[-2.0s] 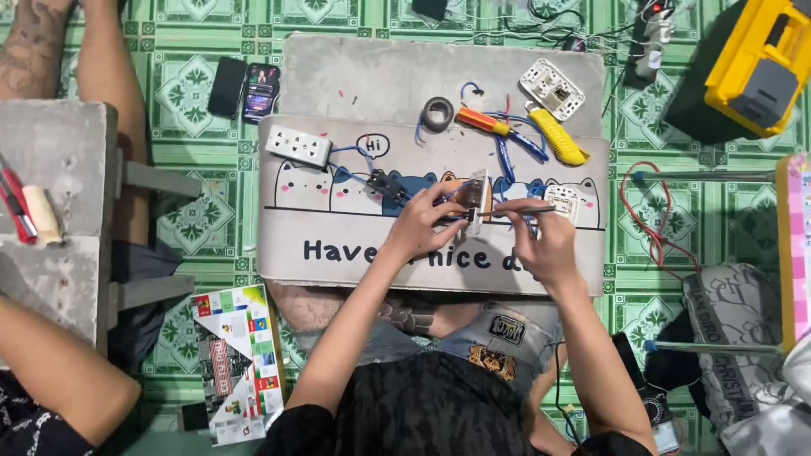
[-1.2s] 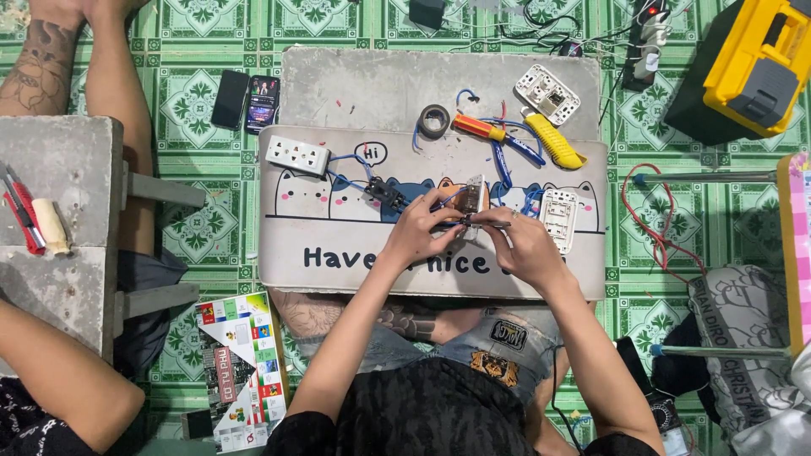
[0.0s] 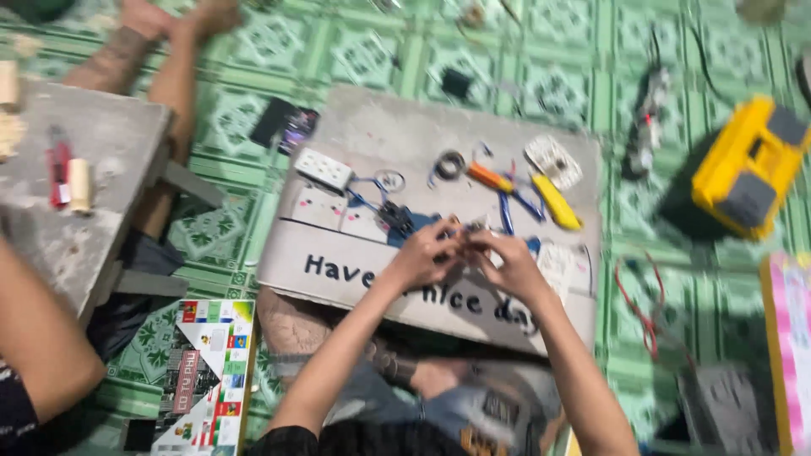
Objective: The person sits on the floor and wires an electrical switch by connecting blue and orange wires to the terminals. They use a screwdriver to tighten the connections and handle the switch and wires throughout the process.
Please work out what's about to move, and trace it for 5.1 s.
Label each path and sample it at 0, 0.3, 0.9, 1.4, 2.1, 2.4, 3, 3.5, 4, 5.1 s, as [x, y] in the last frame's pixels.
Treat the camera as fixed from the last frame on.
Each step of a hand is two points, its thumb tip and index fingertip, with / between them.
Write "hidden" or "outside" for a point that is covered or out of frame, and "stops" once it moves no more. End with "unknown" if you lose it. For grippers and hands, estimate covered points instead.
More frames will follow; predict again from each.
thin metal screwdriver: [483, 238] [482, 232] [485, 237] [493, 245] [491, 246] [492, 245] [493, 240] [493, 252] [486, 253] [490, 245]
right hand: [467, 253]/[460, 239] [472, 248]/[470, 243] [474, 247]/[483, 238] [475, 255]/[479, 247] [478, 256]/[477, 248] [482, 253]/[478, 247] [479, 253]/[476, 245] [475, 257]/[480, 249] [477, 255]/[474, 248] [480, 252]/[472, 247]

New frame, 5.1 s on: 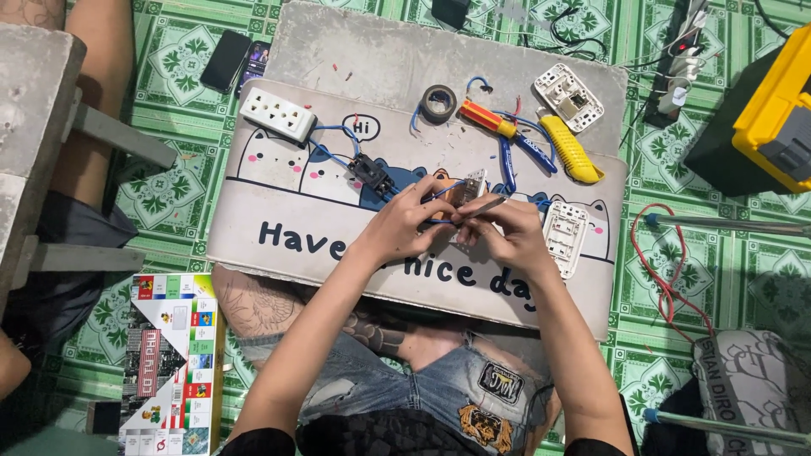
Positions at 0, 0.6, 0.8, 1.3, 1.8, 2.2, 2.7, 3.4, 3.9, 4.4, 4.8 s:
right hand: [470, 217]/[460, 211] [466, 220]/[457, 215] [463, 223]/[460, 218] [463, 223]/[460, 216] [464, 221]/[455, 218] [461, 223]/[464, 216] [462, 220]/[468, 211] [464, 221]/[468, 210] [472, 216]/[472, 206] [460, 226]/[465, 220] [475, 208]/[467, 192]

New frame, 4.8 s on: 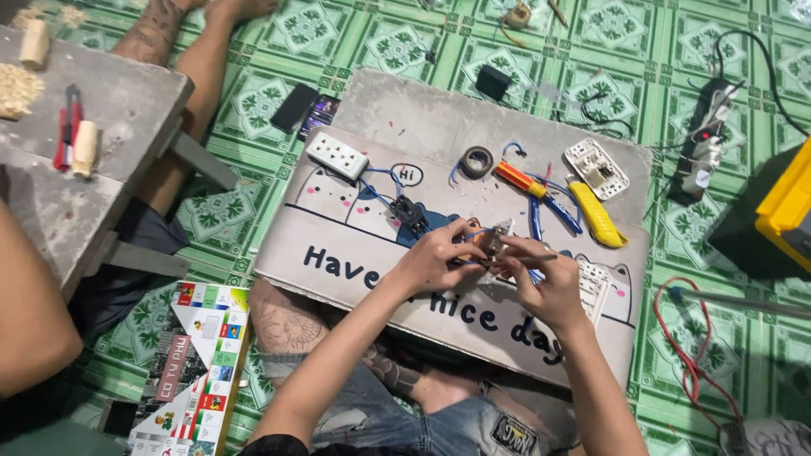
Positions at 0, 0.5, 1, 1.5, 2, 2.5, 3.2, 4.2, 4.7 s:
thin metal screwdriver: [522, 258] [513, 259] [516, 264] [506, 267] hidden hidden hidden hidden hidden
right hand: [508, 254]/[502, 239] [524, 251]/[502, 238] [507, 254]/[500, 259] [539, 275]/[527, 274] [514, 269]/[526, 285] [510, 260]/[518, 278] [507, 260]/[506, 282] [501, 259]/[502, 273] [509, 262]/[503, 274]

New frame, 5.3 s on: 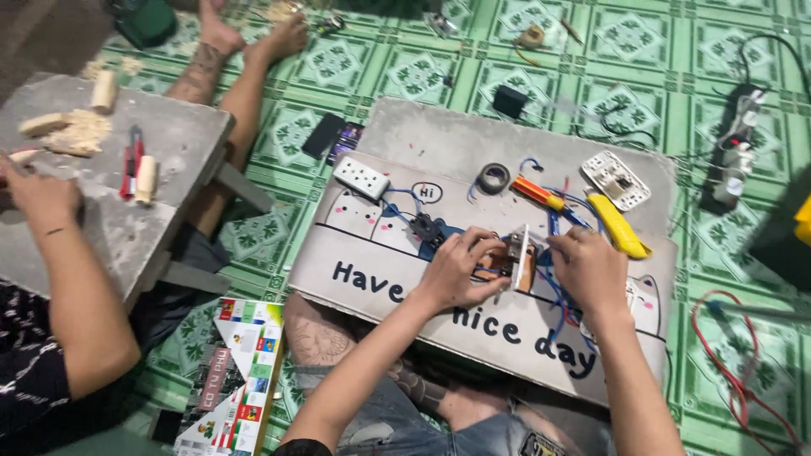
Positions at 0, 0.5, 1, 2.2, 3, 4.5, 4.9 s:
white switch plate with blue wires: [517, 257] [519, 256] [517, 258] [503, 265] stops
thin metal screwdriver: [545, 242] [549, 251] hidden hidden [537, 247] [560, 257] [560, 257]
left hand: [510, 281]/[504, 248] [508, 272]/[504, 263] [487, 257]/[499, 254] [499, 268]/[509, 257] [504, 291]/[514, 251] [506, 274]/[513, 250] [503, 274]/[510, 253]
right hand: [554, 249]/[551, 245] [542, 248]/[542, 247] [523, 277]/[536, 225] [502, 302]/[521, 252] [539, 270]/[544, 245] [680, 252]/[703, 213] [675, 256]/[679, 219]

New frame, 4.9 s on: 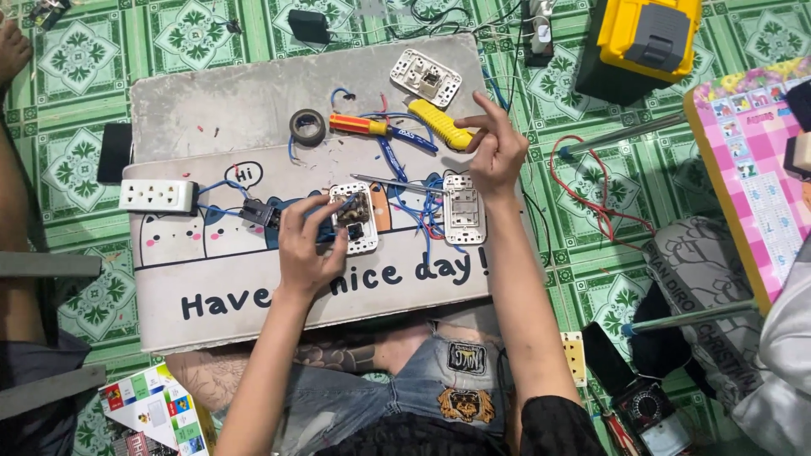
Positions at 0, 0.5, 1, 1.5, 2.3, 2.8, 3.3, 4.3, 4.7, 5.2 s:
white switch plate with blue wires: [354, 218] [352, 218] [316, 191] [344, 224] [356, 239] stops
thin metal screwdriver: [397, 184] [390, 183] [402, 162] [408, 114] [406, 122] [385, 162] [379, 190] stops
roll of black electrical tape: [307, 127] [307, 127] [307, 127] [307, 127] [307, 127] [307, 127] [304, 139] [300, 144] stops
left hand: [344, 230]/[340, 205] [363, 260]/[349, 181] [331, 241]/[294, 140] [349, 276]/[342, 180] [340, 150]/[343, 143] [266, 138]/[270, 130] [305, 157]/[304, 156] [370, 187]/[374, 163] [370, 190]/[377, 162] [371, 188]/[377, 152]
right hand: [487, 134]/[474, 96] [409, 186]/[412, 177] [412, 160]/[404, 155] [440, 132]/[425, 109] [437, 136]/[419, 116] [407, 159]/[394, 160] [394, 179]/[388, 172] [372, 185]/[370, 181] [369, 190]/[369, 189] [377, 189]/[374, 188]

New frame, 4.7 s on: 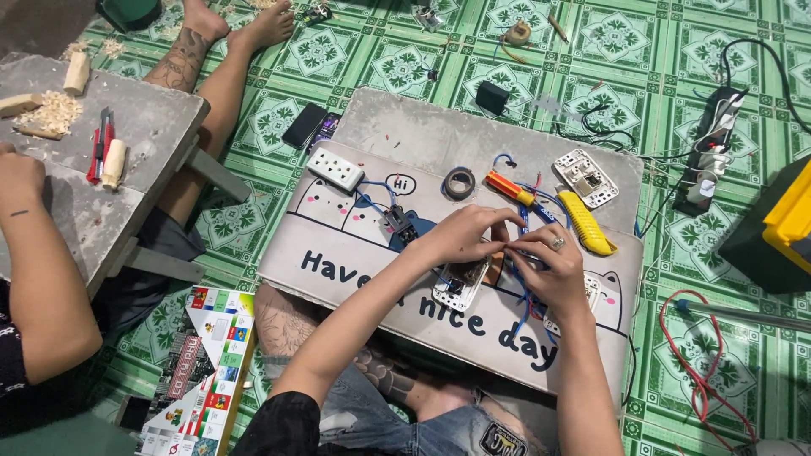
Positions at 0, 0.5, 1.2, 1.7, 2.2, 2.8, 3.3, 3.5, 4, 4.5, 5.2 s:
white switch plate with blue wires: [460, 281] [460, 281] [465, 276] [467, 273] [466, 272] stops
thin metal screwdriver: [509, 246] [510, 248] [525, 257] stops
left hand: [503, 245]/[523, 227] [505, 245]/[527, 219] [463, 307]/[488, 240] [464, 298]/[487, 248] [468, 297]/[482, 249] [465, 294]/[482, 249] [466, 293]/[480, 252] [468, 293]/[480, 252] [465, 283]/[473, 249] [437, 232]/[441, 227] [468, 295]/[467, 275]
right hand: [506, 246]/[508, 245] [512, 248]/[512, 246] [807, 346]/[783, 327] [494, 278]/[496, 279] [483, 279]/[480, 277] [476, 286]/[476, 283] [468, 285]/[470, 283] [474, 284]/[475, 283] [491, 291]/[492, 295] [498, 293]/[500, 299] [573, 326]/[567, 321]

